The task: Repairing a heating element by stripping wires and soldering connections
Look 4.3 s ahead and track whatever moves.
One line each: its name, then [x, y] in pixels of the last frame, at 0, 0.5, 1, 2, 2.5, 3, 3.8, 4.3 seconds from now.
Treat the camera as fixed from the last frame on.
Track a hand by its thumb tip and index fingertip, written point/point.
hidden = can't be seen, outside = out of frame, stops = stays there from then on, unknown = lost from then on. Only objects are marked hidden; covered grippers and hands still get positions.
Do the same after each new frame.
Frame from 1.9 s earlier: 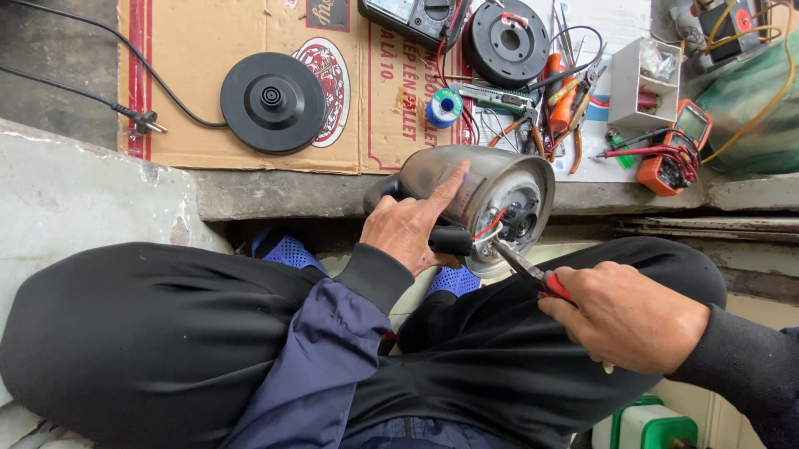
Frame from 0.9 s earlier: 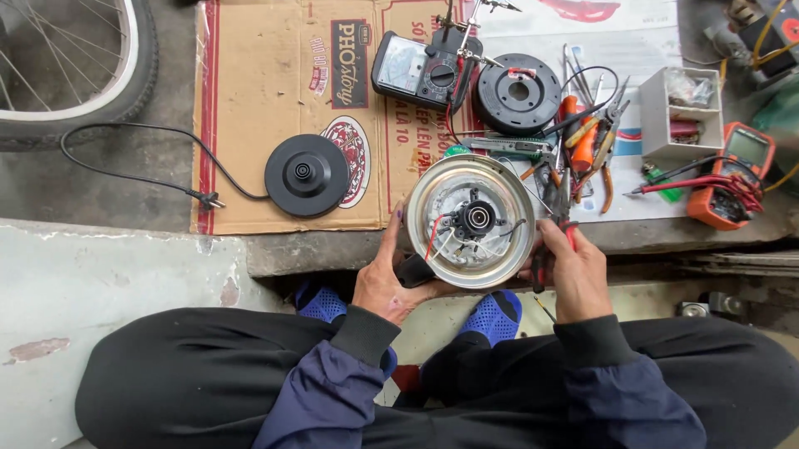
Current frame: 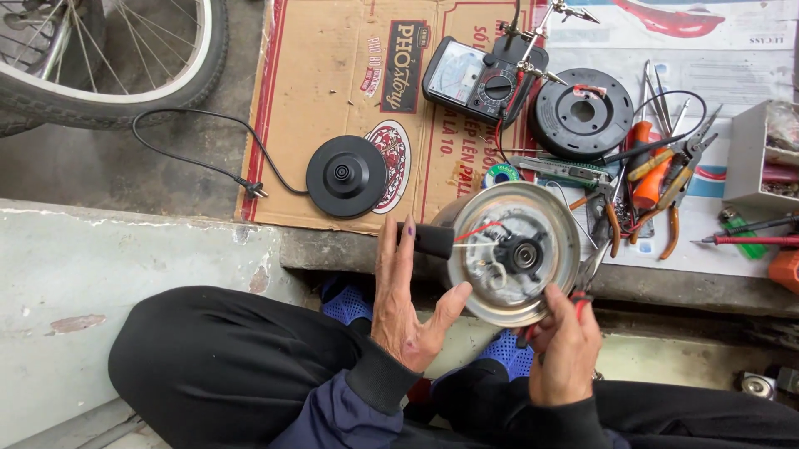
steel electric kettle: [509, 253] [466, 261] [436, 249] [435, 279] stops
red-handled needle-nose pliers: [577, 297] [531, 309] [554, 215] [552, 208] stops
left hand: [463, 289]/[407, 222] [408, 280]/[376, 239] [374, 230]/[372, 212] [389, 265]/[391, 244] stops
right hand: [552, 290]/[552, 305] [499, 311]/[508, 317] [557, 226]/[583, 208] [441, 289]/[443, 289] [442, 289]/[444, 289] [442, 292]/[444, 290] [434, 291]/[439, 279] [437, 287]/[439, 277]

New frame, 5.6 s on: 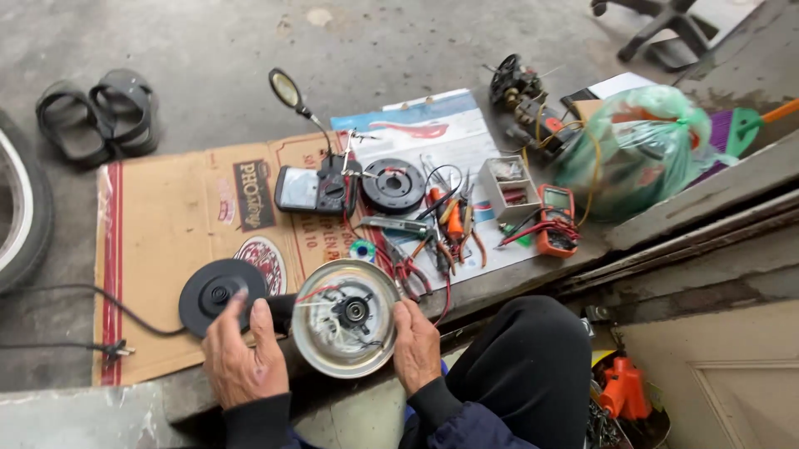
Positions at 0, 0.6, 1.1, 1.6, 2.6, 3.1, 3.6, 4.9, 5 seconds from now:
steel electric kettle: [346, 318] [331, 283] [318, 272] [326, 272] hidden hidden [326, 270] [344, 301] [346, 298]
orange soldering gun: [623, 388] [623, 388] [623, 388] [636, 380] [561, 190] [560, 191] [566, 191] [614, 268] [586, 261]
left hand: [261, 308]/[241, 293] [246, 305]/[278, 325] [280, 312]/[282, 320] [333, 326]/[311, 334] unknown
right hand: [400, 306]/[392, 300] [380, 241]/[374, 239] [699, 397]/[698, 398] [634, 373]/[621, 382] [537, 202]/[544, 220] [535, 204]/[541, 220] [538, 208]/[543, 220] [602, 267]/[587, 247] [553, 276]/[541, 264]

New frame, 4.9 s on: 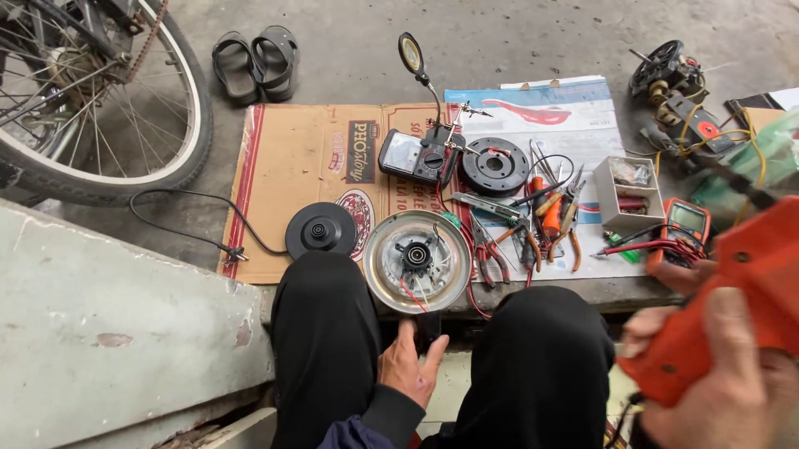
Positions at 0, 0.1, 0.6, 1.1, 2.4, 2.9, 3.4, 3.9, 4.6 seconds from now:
orange soldering gun: [737, 299] [700, 281] [607, 261] [627, 278] [623, 275] [570, 280] [540, 289] [561, 280] [576, 311]
blue solder wire spool: [449, 221] [449, 221] [449, 221] [449, 221] [368, 156] [412, 316] [400, 399] [378, 416] [423, 388]
left hand: [444, 338]/[417, 327] [446, 339]/[420, 322] [444, 356]/[419, 323] [380, 253]/[392, 278] [383, 167]/[381, 142] [456, 322]/[441, 306] [426, 381]/[430, 371] [404, 375]/[402, 389] [448, 359]/[436, 369]
right hand: [720, 290]/[707, 267] [651, 285]/[639, 271] [548, 248]/[539, 247] [573, 260]/[555, 258] [557, 266]/[545, 260] [518, 300]/[510, 273] [505, 322]/[485, 296] [529, 305]/[509, 283] [533, 336]/[518, 303]

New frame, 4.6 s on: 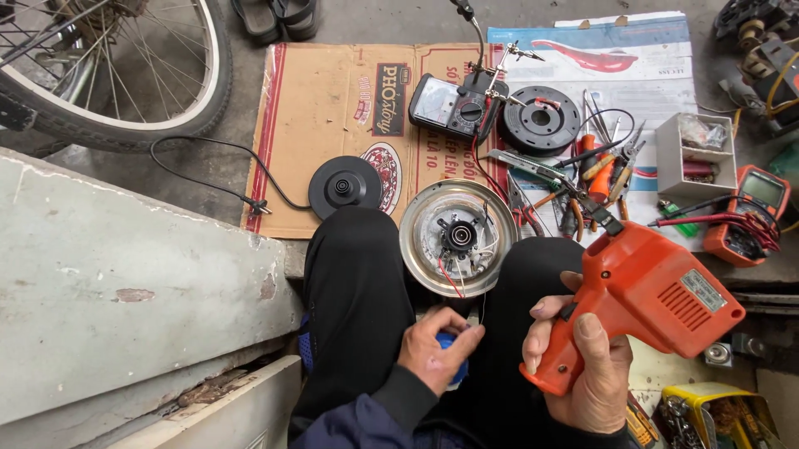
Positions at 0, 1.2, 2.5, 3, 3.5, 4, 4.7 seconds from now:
orange soldering gun: [639, 294] [607, 306] [584, 306] [587, 305] [575, 317] [568, 317] [564, 313]
blue solder wire spool: [449, 357] [432, 352] [399, 353] [376, 303] [407, 262] [401, 254] [403, 254]
left hand: [478, 330]/[465, 339] [464, 316]/[455, 327] [445, 321]/[435, 323] [404, 256]/[387, 272] [438, 231]/[423, 239] stops
right hand: [586, 319]/[567, 279] [540, 324]/[540, 290] [498, 318]/[516, 282] [508, 321]/[508, 304] [520, 337]/[557, 292] [514, 335]/[547, 296] [511, 334]/[561, 283]

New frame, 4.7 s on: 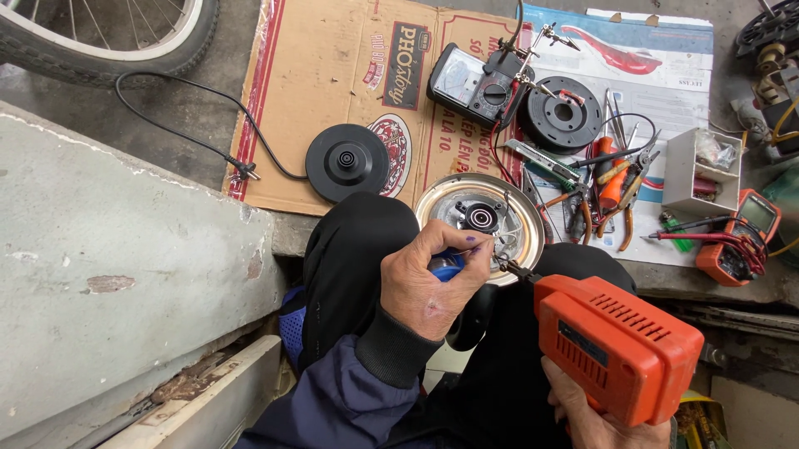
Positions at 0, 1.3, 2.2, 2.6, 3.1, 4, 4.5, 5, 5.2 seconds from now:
blue solder wire spool: [446, 266] [454, 260] [459, 259] [461, 259] [460, 259] [445, 319] stops
left hand: [490, 243]/[473, 249] [492, 239]/[480, 244] [497, 240]/[486, 240] [498, 241]/[485, 241] [501, 242]/[483, 243] [479, 296]/[465, 296] [475, 299]/[459, 300] stops
right hand: [550, 361]/[608, 310] [553, 355]/[598, 311] stops

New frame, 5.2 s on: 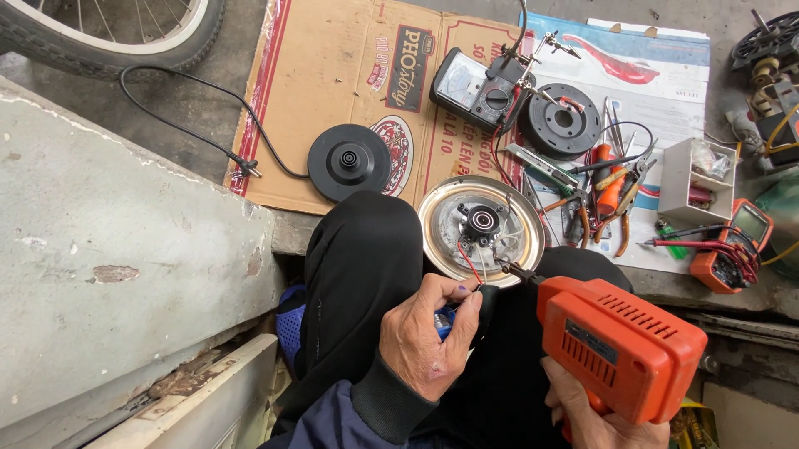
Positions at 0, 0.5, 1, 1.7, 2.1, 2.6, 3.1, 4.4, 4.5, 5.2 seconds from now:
orange soldering gun: [617, 347] [628, 342] [620, 339] [611, 328] [622, 336] [624, 338] [640, 321] [626, 323] [625, 323] [627, 330]
right hand: [551, 358]/[595, 314] [563, 352]/[599, 313] [557, 349]/[592, 299] [553, 354]/[581, 292] [593, 351]/[609, 286] [662, 320]/[615, 283] [587, 347]/[577, 287] [618, 368]/[619, 324] [618, 366]/[619, 324] [626, 366]/[626, 322]

